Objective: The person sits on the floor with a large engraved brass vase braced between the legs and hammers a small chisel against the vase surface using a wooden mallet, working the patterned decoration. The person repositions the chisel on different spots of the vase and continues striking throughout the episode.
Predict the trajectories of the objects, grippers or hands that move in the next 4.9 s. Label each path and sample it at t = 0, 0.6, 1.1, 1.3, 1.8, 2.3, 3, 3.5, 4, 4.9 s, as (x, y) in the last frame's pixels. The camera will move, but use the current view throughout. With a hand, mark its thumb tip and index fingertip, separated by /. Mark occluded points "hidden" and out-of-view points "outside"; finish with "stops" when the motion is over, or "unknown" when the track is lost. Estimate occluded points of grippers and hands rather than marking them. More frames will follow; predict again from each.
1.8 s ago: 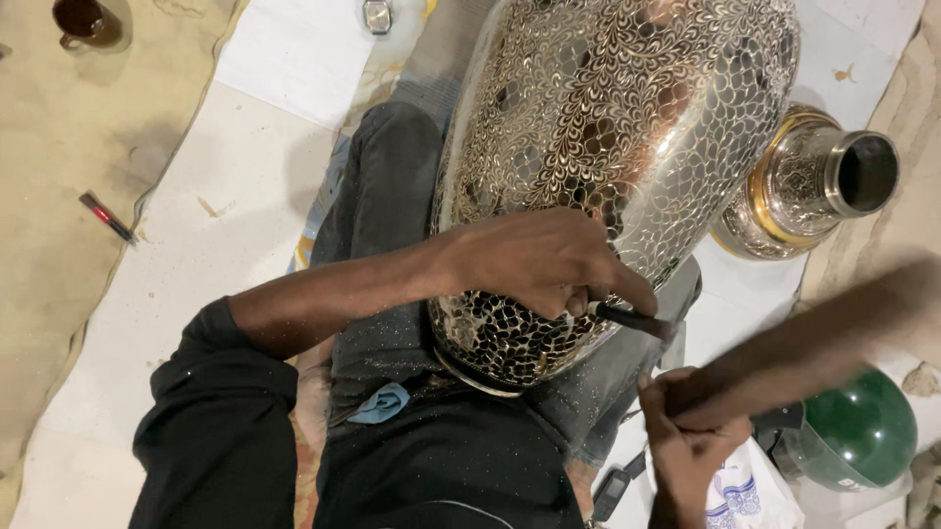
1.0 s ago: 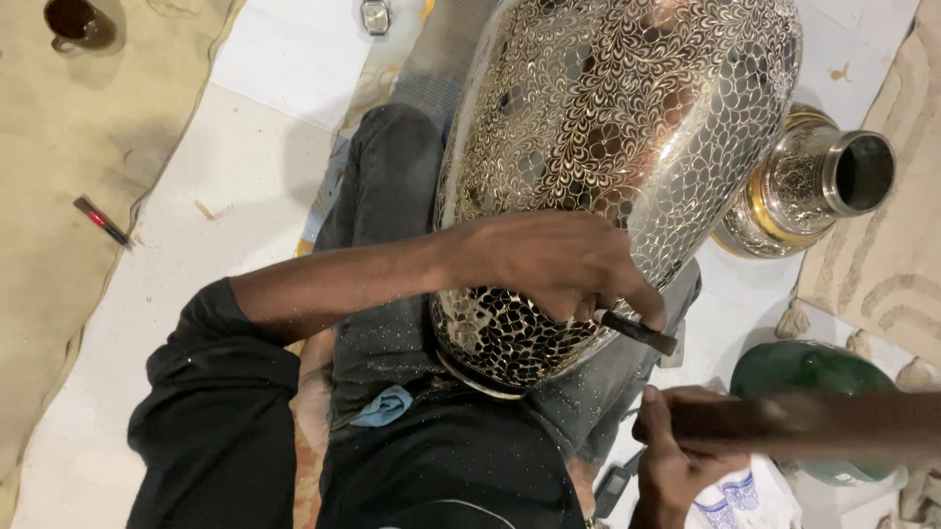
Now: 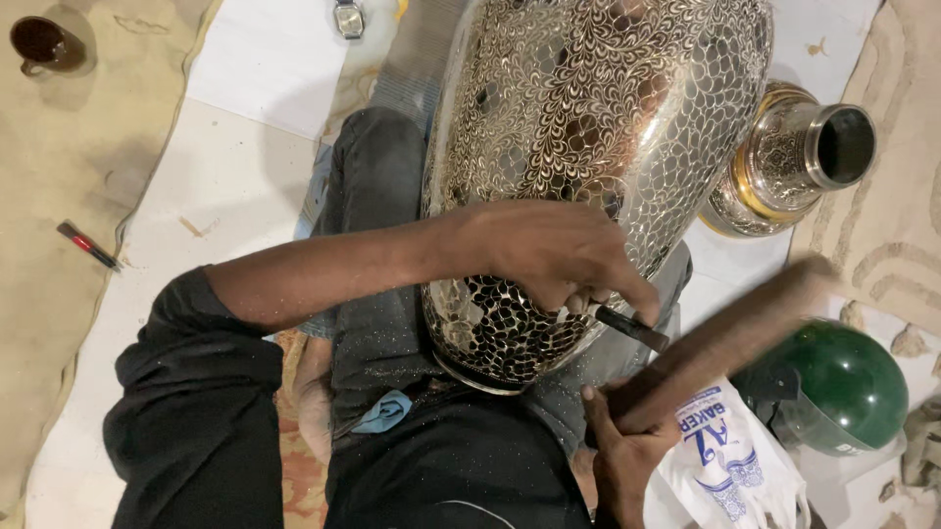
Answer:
wooden mallet stick: (718, 347) (717, 352) (780, 419) (766, 380) (779, 436) (761, 439) (748, 342) (758, 376) (761, 371) (788, 441)
left hand: (594, 298)/(650, 319) (591, 296)/(642, 321) (605, 301)/(651, 329) (607, 307)/(654, 335) (609, 307)/(652, 335) (608, 311)/(648, 341) (601, 304)/(660, 325) (613, 304)/(659, 325) stops
right hand: (588, 392)/(608, 390) (611, 384)/(627, 390) (615, 384)/(641, 389) (611, 384)/(626, 391) (619, 378)/(645, 385) (604, 376)/(615, 380) (609, 379)/(627, 382) (627, 385)/(645, 391) (629, 380)/(645, 382) (632, 381)/(654, 388)

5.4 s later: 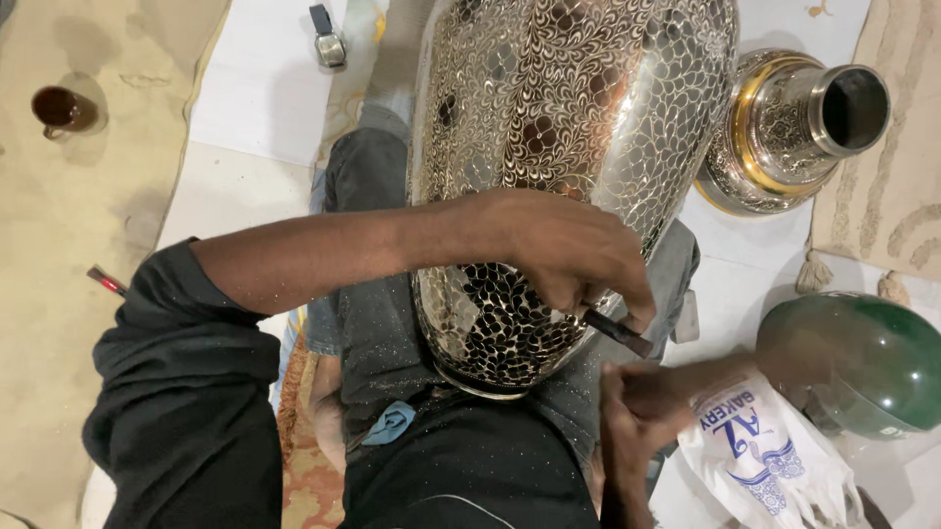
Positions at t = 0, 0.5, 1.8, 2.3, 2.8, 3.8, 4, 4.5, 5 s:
wooden mallet stick: (750, 370) (765, 376) (732, 359) (679, 316) (695, 275) (675, 304) (670, 293) (824, 336) (721, 317)
small dark metal chisel: (609, 328) (608, 330) (635, 326) (640, 301) (652, 290) (666, 293) (645, 298) (642, 304) (643, 306)
left hand: (583, 305)/(627, 325) (587, 311)/(630, 332) (600, 302)/(655, 327) (595, 282)/(667, 294) (628, 296)/(664, 280) (647, 316)/(679, 282) (653, 301)/(665, 284) (596, 274)/(658, 289) (600, 277)/(672, 295)
right hand: (609, 368)/(624, 371) (611, 371)/(632, 374) (602, 369)/(616, 373) (595, 371)/(611, 368) (645, 365)/(666, 354) (682, 368)/(704, 368) (681, 369)/(698, 370) (673, 365)/(690, 389) (652, 370)/(673, 370)

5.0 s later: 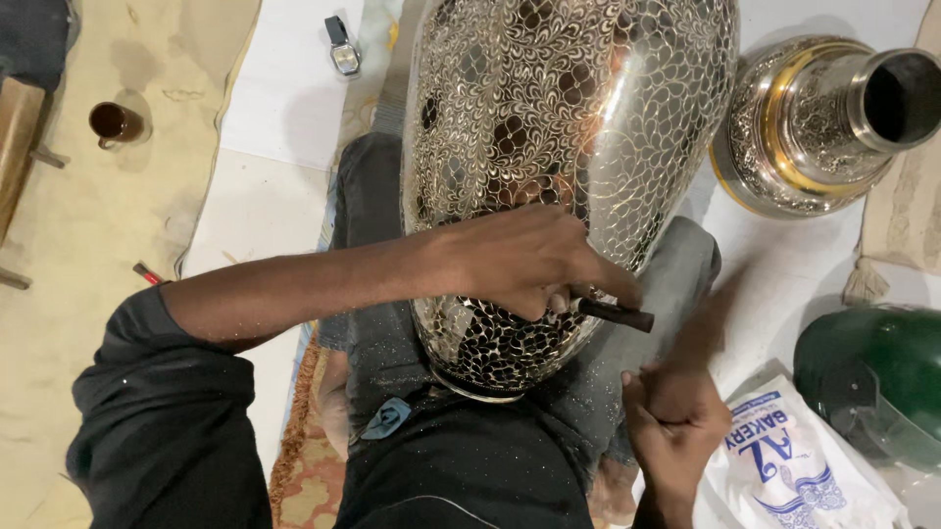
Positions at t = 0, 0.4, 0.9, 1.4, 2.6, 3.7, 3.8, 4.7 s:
wooden mallet stick: (706, 326) (795, 336) (684, 330) (695, 310) (783, 328) (715, 321) (728, 333) (772, 349)
right hand: (631, 380)/(652, 381) (637, 385)/(659, 400) (628, 385)/(648, 380) (630, 378)/(649, 386) (645, 389)/(659, 388) (630, 388)/(640, 391) (627, 385)/(639, 383) (617, 388)/(630, 382)

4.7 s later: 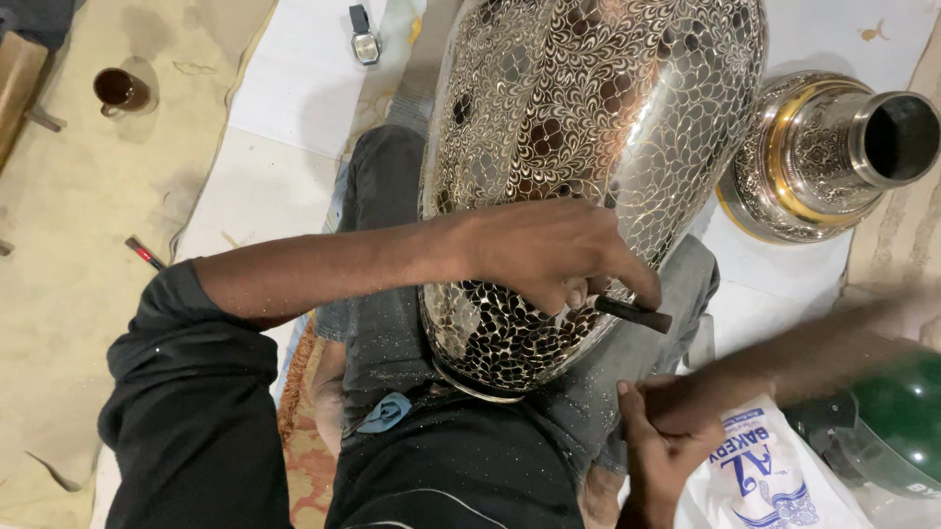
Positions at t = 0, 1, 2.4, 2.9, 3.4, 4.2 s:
wooden mallet stick: (787, 363) (798, 377) (801, 371) (751, 364) (713, 304) (747, 327)
right hand: (631, 393)/(644, 388) (631, 388)/(648, 391) (632, 385)/(654, 386) (644, 389)/(658, 386) (652, 388)/(671, 385) (655, 386)/(674, 385)

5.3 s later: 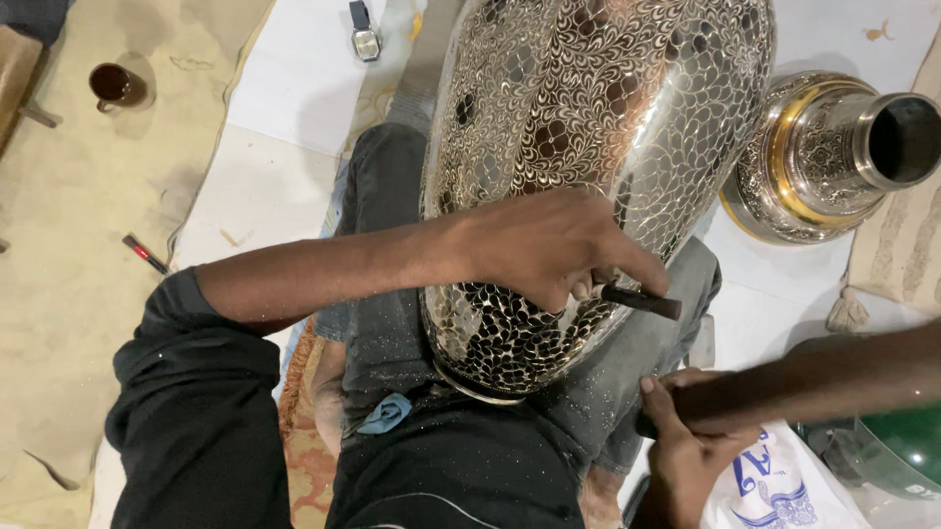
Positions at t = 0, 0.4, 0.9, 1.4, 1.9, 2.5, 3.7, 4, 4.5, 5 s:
wooden mallet stick: (809, 382) (810, 366) (753, 322) (751, 337) (726, 302) (716, 295) (676, 234) (683, 229) (841, 226) (899, 300)
small dark metal chisel: (632, 298) (633, 298) (632, 297) (635, 297) (637, 288) (633, 266) (630, 260) (633, 264) (636, 267) (641, 269)
left hand: (582, 271)/(660, 292) (588, 266)/(661, 292) (585, 269)/(658, 288) (583, 265)/(660, 290) (590, 258)/(658, 272) (574, 256)/(650, 254) (579, 263)/(654, 251) (572, 256)/(644, 252) (570, 262)/(645, 260) (568, 261)/(655, 263)
right hand: (652, 385)/(672, 408) (646, 383)/(665, 381) (648, 387)/(664, 383) (652, 386)/(668, 379) (654, 387)/(674, 382) (617, 376)/(642, 361) (720, 351)/(736, 327) (727, 358)/(745, 338) (710, 347)/(743, 346) (701, 350)/(730, 366)

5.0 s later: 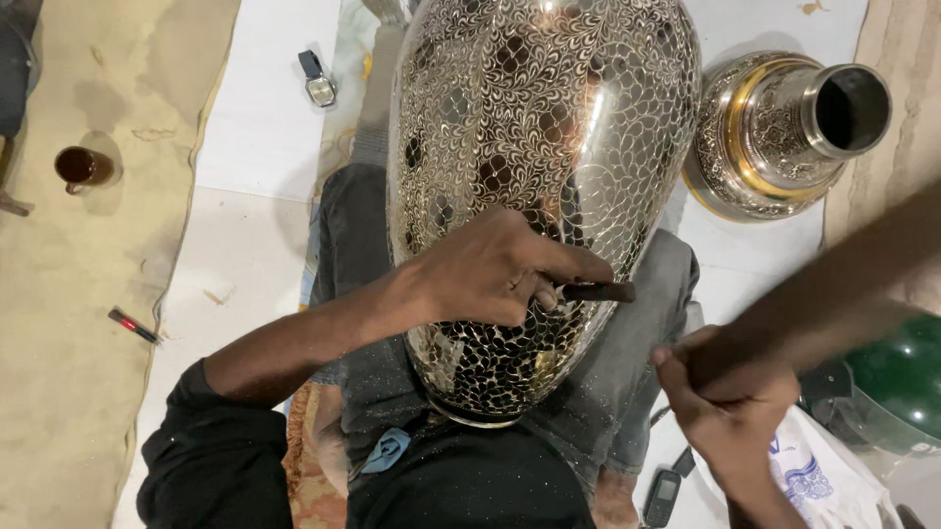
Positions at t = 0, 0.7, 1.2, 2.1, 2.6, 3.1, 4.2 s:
wooden mallet stick: (831, 294) (650, 266) (722, 290) (521, 204) (385, 230) (384, 231) (269, 197)
small dark metal chisel: (591, 292) (584, 298) (553, 257) (378, 259) (395, 276) hidden hidden
left hand: (522, 294)/(604, 285) (533, 289)/(605, 288) (529, 251)/(559, 250) (398, 280)/(381, 238) (395, 271)/(401, 259) (397, 288)/(411, 266) (398, 277)/(409, 262)
right hand: (662, 361)/(688, 375) (652, 361)/(675, 358) (615, 376)/(629, 362) (563, 341)/(578, 315) (574, 298)/(530, 261) (503, 281)/(495, 240) (482, 263)/(443, 222)

